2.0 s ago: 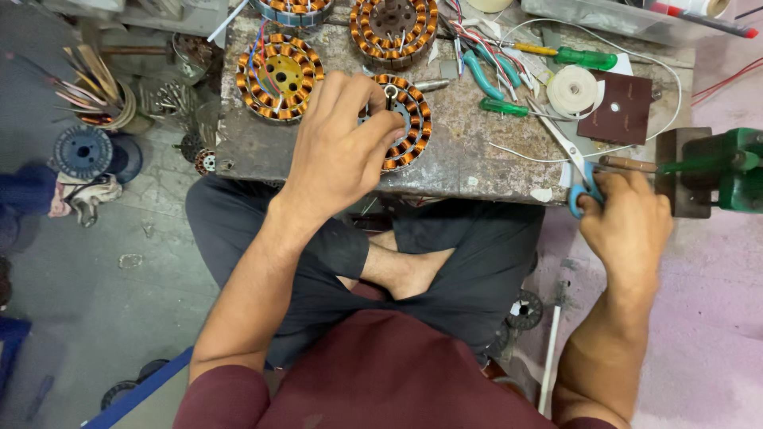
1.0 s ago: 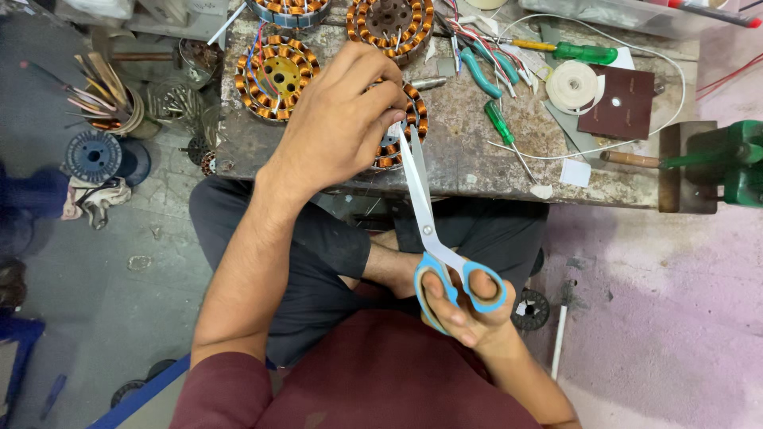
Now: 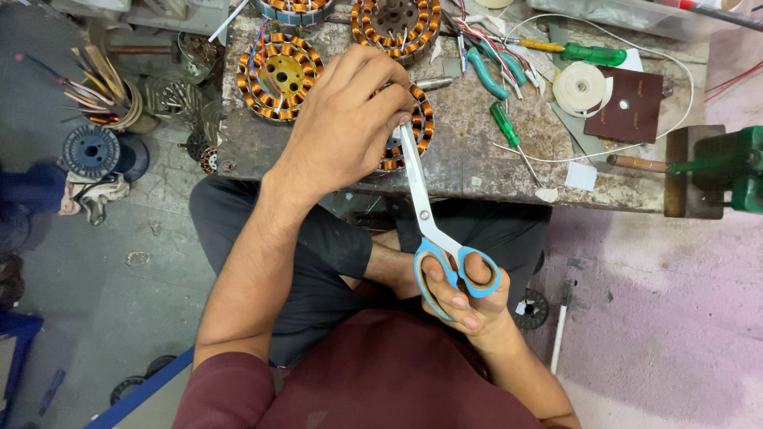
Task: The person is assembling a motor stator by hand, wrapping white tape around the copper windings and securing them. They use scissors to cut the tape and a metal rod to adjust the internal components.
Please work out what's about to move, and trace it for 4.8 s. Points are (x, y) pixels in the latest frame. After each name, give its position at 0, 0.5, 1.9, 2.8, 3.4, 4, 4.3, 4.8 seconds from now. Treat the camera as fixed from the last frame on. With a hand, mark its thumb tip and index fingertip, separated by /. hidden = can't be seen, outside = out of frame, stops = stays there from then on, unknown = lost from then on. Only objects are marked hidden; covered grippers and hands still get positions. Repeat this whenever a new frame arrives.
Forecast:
blue-handled scissors: (429, 226) (431, 224) (584, 163) (597, 171) stops
copper-wound stator with dark blue core: (396, 125) (396, 125) (409, 137) (409, 137) (409, 137) (409, 137) (424, 152) (431, 152)
right hand: (484, 254)/(438, 277) (487, 254)/(441, 276) (560, 205)/(589, 193) (607, 180)/(621, 162) (548, 223)/(556, 208) (462, 195)/(473, 186) (443, 208)/(470, 162) (405, 201)/(486, 119)

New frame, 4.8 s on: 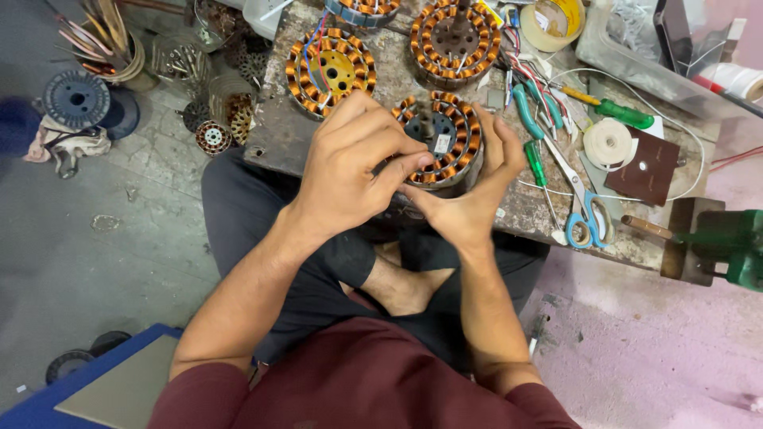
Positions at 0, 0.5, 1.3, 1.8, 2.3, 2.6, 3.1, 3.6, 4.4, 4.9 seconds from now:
copper-wound stator with dark blue core: (436, 138) (417, 130) (412, 119) (420, 122) (418, 127) (422, 127) (426, 128) (433, 135) (444, 130) (440, 130)
left hand: (425, 161)/(415, 151) (383, 148)/(370, 140) (401, 134)/(389, 96) (429, 147)/(429, 130) (411, 140)/(411, 128) (408, 139)/(409, 124) (422, 139)/(423, 128) (435, 145)/(431, 132) (420, 144)/(428, 127) (419, 147)/(419, 134)
right hand: (396, 182)/(496, 118) (429, 191)/(435, 90) (421, 141)/(420, 125) (448, 143)/(458, 137) (452, 140)/(464, 130) (478, 136)/(491, 136) (468, 145)/(482, 130) (458, 155)/(468, 133) (503, 150)/(521, 144) (513, 155)/(525, 151)

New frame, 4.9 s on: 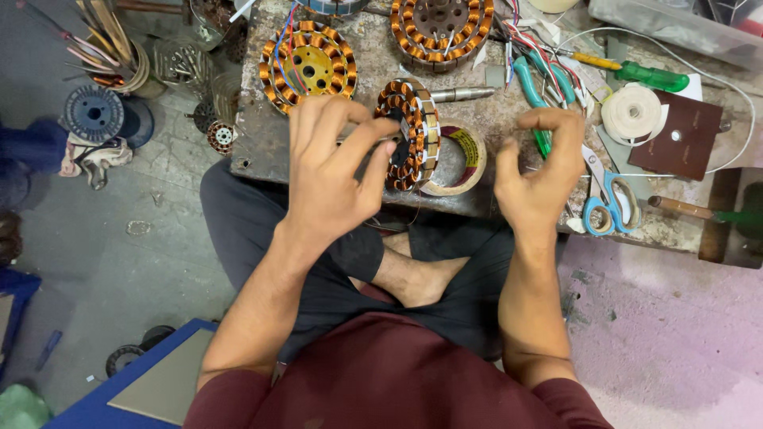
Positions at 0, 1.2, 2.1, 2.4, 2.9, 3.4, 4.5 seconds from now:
copper-wound stator with dark blue core: (408, 135) (388, 138) (388, 138) (388, 138) (388, 138) (403, 143) (414, 139)
left hand: (393, 151)/(389, 139) (344, 186)/(322, 165) (407, 202)/(410, 178) (403, 190)/(404, 182) (396, 174)/(395, 167) (386, 162)/(389, 150) (409, 165)/(409, 152)
right hand: (514, 139)/(525, 133) (374, 189)/(371, 182) (410, 195)/(421, 184) (406, 204)/(416, 193) (429, 168)/(440, 164) (486, 157)/(494, 151) (443, 163)/(459, 139)

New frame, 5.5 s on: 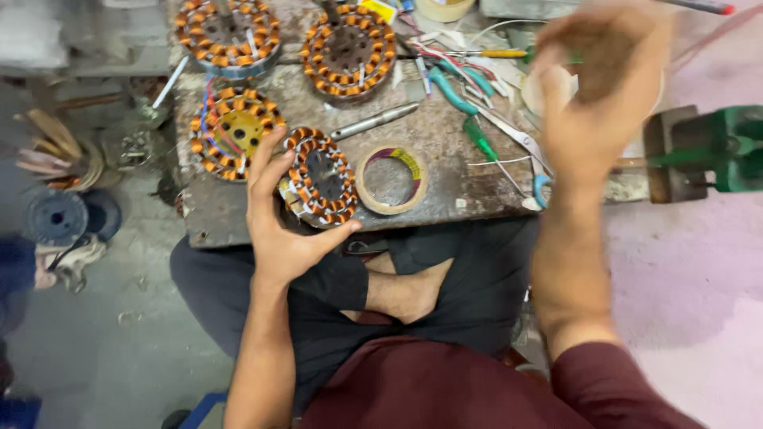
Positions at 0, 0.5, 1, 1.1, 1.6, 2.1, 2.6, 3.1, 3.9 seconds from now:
copper-wound stator with dark blue core: (318, 178) (317, 170) (324, 169) (328, 176) (319, 231) stops
small white insulating sleeve: hidden hidden hidden hidden hidden (425, 331) (411, 345) (411, 328) (464, 198)
left hand: (362, 221)/(290, 151) (345, 226)/(274, 154) (309, 221)/(265, 173) (305, 224)/(263, 179) (393, 291)/(369, 261) (413, 341)/(414, 331) (406, 345)/(409, 333) (402, 332)/(410, 322) (366, 301)/(363, 285)

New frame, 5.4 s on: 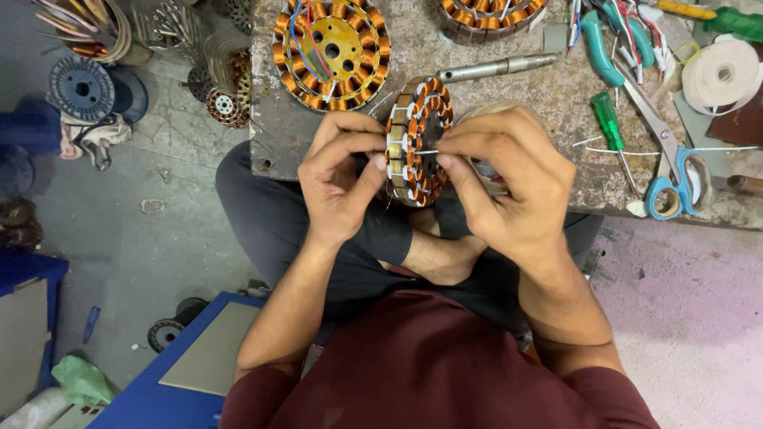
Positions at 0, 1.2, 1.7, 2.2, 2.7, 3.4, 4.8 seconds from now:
copper-wound stator with dark blue core: (418, 141) (417, 148) (417, 169) (411, 159) (412, 153) (409, 144) (409, 146)
left hand: (386, 157)/(385, 143) (383, 158)/(381, 145) (386, 178)/(388, 152) (400, 178)/(397, 169) (356, 153)/(352, 152) (377, 154)/(379, 145) (377, 152)/(373, 128)
right hand: (440, 153)/(446, 139) (446, 142)/(448, 127) (439, 163)/(449, 134) (419, 187)/(424, 166) (452, 147)/(463, 141) (437, 155)/(443, 146) (428, 174)/(429, 157)

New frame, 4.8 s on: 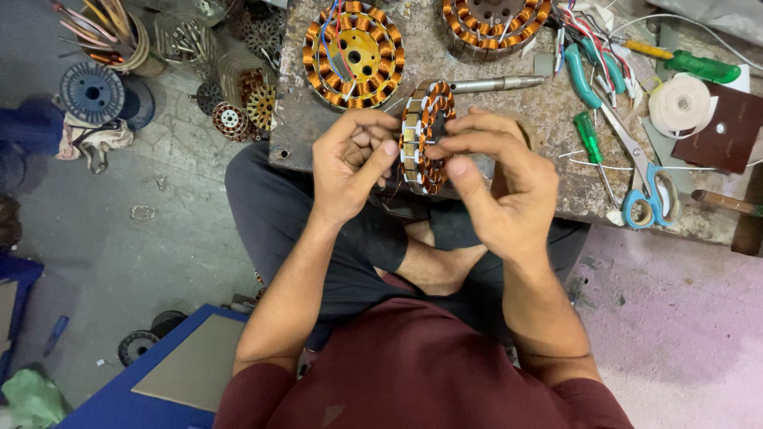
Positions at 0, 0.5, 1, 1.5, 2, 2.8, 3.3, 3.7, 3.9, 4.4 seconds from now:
left hand: (393, 144)/(390, 123) (412, 172)/(417, 147) (415, 161)/(412, 149) (387, 136)/(386, 125) (394, 143)/(394, 137) (396, 146)/(396, 140) (395, 148)/(395, 139) (398, 146)/(395, 141) (395, 146)/(392, 141) (388, 153)/(381, 120)
right hand: (446, 160)/(448, 144) (435, 169)/(436, 155) (427, 166)/(435, 153) (455, 138)/(459, 136) (454, 137)/(459, 134) (454, 148)/(467, 135) (453, 155)/(462, 137) (442, 148)/(450, 120) (443, 141)/(452, 117) (453, 139)/(471, 111)

